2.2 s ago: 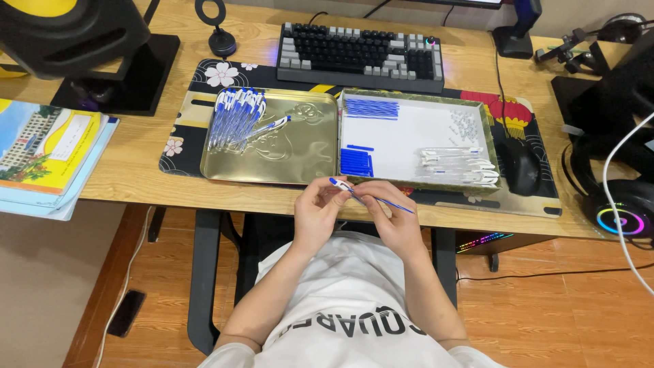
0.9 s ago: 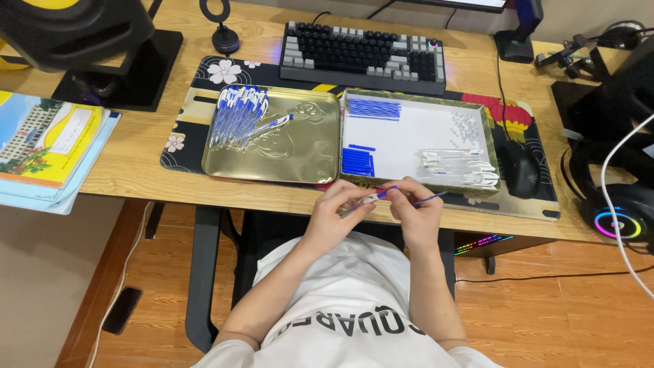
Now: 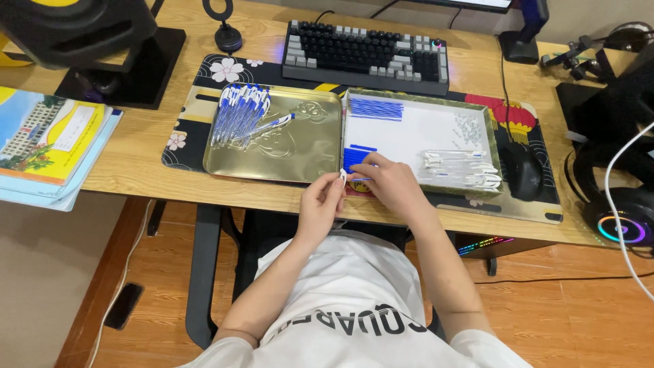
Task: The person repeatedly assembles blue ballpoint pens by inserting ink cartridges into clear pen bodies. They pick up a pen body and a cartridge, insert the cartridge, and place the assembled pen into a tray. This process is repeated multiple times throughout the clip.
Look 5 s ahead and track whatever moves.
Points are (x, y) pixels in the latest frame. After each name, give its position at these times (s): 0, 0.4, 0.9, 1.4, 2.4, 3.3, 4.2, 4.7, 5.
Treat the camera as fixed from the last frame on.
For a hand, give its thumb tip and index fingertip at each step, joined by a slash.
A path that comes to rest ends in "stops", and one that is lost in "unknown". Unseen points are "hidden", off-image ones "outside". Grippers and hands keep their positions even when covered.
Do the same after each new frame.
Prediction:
blue ink cartridge: (366, 179) (365, 175) (383, 187) (405, 201) (479, 168) (479, 147) (447, 159) (483, 142) (496, 98)
clear pen body with white clip: (340, 187) (344, 191) (345, 189) (373, 191) (457, 134) (457, 156) hidden hidden hidden
blue ink cartridge: hidden hidden hidden (375, 192) (381, 183) (381, 181) stops
left hand: (339, 181)/(350, 177) (345, 184)/(354, 182) (342, 183)/(353, 169) (342, 178)/(340, 172) (368, 195)/(370, 187) stops
right hand: (362, 179)/(354, 171) (358, 176)/(350, 168) (377, 171)/(368, 173) (365, 196)/(358, 177) (440, 142)/(436, 134) (470, 161)/(465, 161) (401, 163)/(398, 159) (430, 142)/(431, 137) (466, 111)/(469, 115)

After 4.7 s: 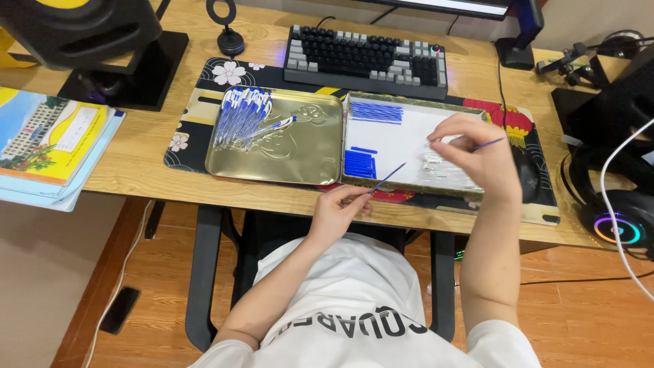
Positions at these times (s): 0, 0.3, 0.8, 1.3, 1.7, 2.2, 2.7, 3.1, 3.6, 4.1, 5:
blue ink cartridge: (480, 146) (493, 104) (478, 111) hidden hidden hidden hidden hidden (390, 94) (425, 162) (384, 203)
blue ink cartridge: (381, 182) (383, 182) (383, 182) (370, 171) (361, 177) (376, 114) hidden hidden hidden hidden hidden
clear pen body with white clip: (270, 128) (270, 128) (270, 128) (270, 128) (270, 128) (270, 128) (270, 128) (270, 128) (270, 128) (273, 144) (349, 199)
blue pen plunger: hidden hidden hidden hidden hidden hidden hidden hidden hidden (296, 137) (348, 171)
left hand: (367, 196)/(369, 190) (368, 198)/(372, 194) (369, 198)/(371, 191) (360, 190)/(364, 183) (353, 184)/(356, 173) (352, 188)/(360, 177) (353, 189)/(361, 180) (353, 188)/(361, 180) (309, 141)/(314, 135) (286, 145)/(289, 132) (347, 182)/(357, 174)
right hand: (429, 146)/(430, 141) (463, 116)/(466, 120) (472, 132)/(474, 136) (389, 156)/(377, 154) (354, 171)/(344, 168) (386, 116)/(384, 111) (380, 107)/(380, 102) (376, 107)/(374, 100) (390, 103)/(393, 117) (414, 157)/(397, 168) (377, 199)/(360, 197)

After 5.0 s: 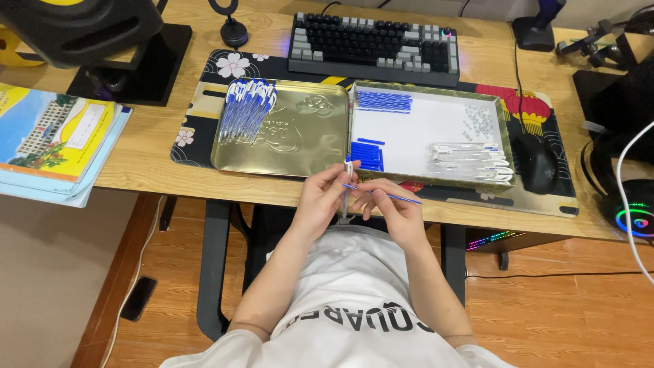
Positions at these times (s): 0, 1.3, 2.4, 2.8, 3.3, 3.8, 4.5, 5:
blue ink cartridge: (383, 193) (387, 195) (408, 182) (430, 197) (378, 173) (365, 174) (469, 226) (506, 262)
clear pen body with white clip: (346, 190) (350, 185) (355, 188) (378, 199) (347, 187) (336, 185) (325, 175) (334, 178)
blue pen plunger: (347, 160) (343, 155) (368, 174) (395, 185) hidden hidden hidden hidden
left hand: (346, 172)/(356, 163) (349, 171)/(349, 158) (366, 188)/(361, 176) (385, 204)/(383, 190) (356, 179)/(355, 170) (341, 172)/(344, 163) (326, 163)/(330, 157) (337, 166)/(342, 162)
right hand: (375, 190)/(358, 188) (369, 183)/(356, 177) (395, 177)/(379, 170) (400, 179)/(395, 178) (370, 158)/(368, 155) (356, 167)/(355, 163) (416, 200)/(394, 196) outside/(520, 355)

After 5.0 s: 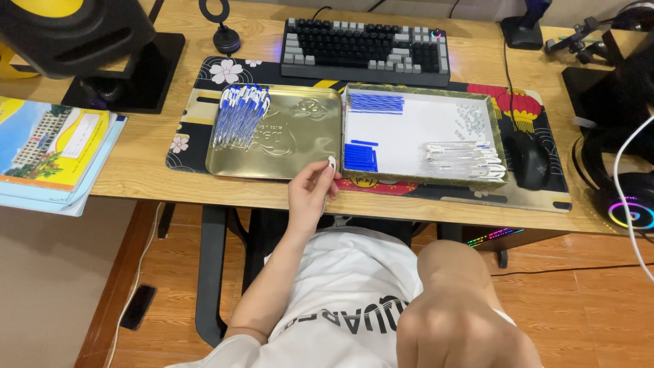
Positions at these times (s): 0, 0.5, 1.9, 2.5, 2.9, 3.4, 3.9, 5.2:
blue ink cartridge: (495, 260) (557, 322) (556, 324) (488, 263) (464, 202) (441, 146) (375, 189) (472, 110)
clear pen body with white clip: (328, 182) (329, 178) (330, 181) (330, 183) (332, 180) (328, 180) (346, 191) hidden
blue ink cartridge: hidden hidden hidden hidden hidden hidden (348, 192) (375, 169)
left hand: (331, 170)/(336, 165) (332, 171)/(337, 166) (333, 173)/(339, 166) (333, 174)/(338, 169) (334, 174)/(339, 169) (328, 174)/(330, 153) (314, 167)/(319, 163) (366, 195)/(365, 191)
right hand: outside/(510, 352) (632, 323)/(554, 360) (570, 333)/(563, 364) (507, 267)/(471, 256) (464, 363)/outside (431, 147)/(408, 160) (349, 193)/(345, 169) (452, 124)/(456, 126)

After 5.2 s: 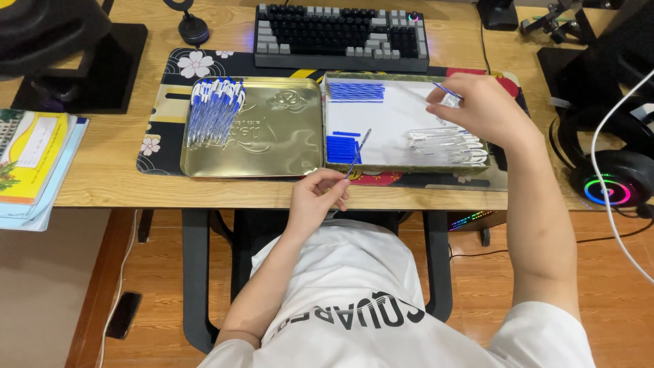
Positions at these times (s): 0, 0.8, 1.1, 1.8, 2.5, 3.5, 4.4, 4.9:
blue ink cartridge: (450, 93) (459, 103) (404, 112) (437, 76) (372, 132) hidden hidden (372, 119)
blue ink cartridge: (357, 157) (358, 153) (359, 155) (362, 150) (348, 153) (343, 108) (340, 98) hidden
left hand: (348, 184)/(347, 181) (347, 182)/(347, 180) (347, 185)/(347, 177) (348, 181)/(347, 175) (340, 174)/(341, 167) (342, 181)/(345, 174) (306, 155)/(310, 145) (253, 138)/(244, 127)
right hand: (430, 108)/(434, 109) (437, 113)/(431, 118) (372, 129)/(363, 119) (430, 103)/(437, 101) (344, 149)/(340, 150) (347, 98)/(352, 93) (345, 103)/(348, 99) (345, 127)/(345, 119)

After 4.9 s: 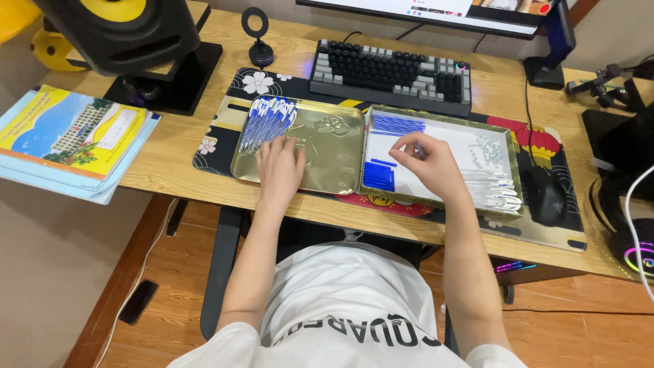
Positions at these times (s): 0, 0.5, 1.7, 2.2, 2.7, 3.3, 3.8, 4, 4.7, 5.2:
blue ink cartridge: (419, 151) hidden (446, 214) (421, 218) (416, 218) (415, 225) (423, 215) (426, 215) (434, 204) (457, 183)
clear pen body with white clip: hidden hidden (396, 212) (384, 212) (378, 209) (381, 204) (382, 210) (383, 211) (390, 211) (380, 206)
blue pen plunger: hidden hidden (415, 199) (394, 190) (379, 187) (370, 182) (369, 188) (372, 185) (407, 200) (430, 181)
left hand: (302, 153)/(296, 142) (291, 156)/(285, 142) (396, 217)/(402, 204) (389, 205)/(409, 200) (373, 197)/(390, 193) (377, 198)/(373, 187) (379, 203)/(377, 190) (382, 202)/(380, 187) (399, 215)/(398, 198) (379, 202)/(388, 198)
right hand: (392, 155)/(394, 147) (392, 180)/(393, 176) (458, 197)/(419, 186) (427, 207)/(398, 219) (402, 212)/(389, 207) (392, 205)/(383, 200) (400, 205)/(387, 205) (403, 204)/(389, 204) (409, 200)/(404, 195) (434, 174)/(435, 173)

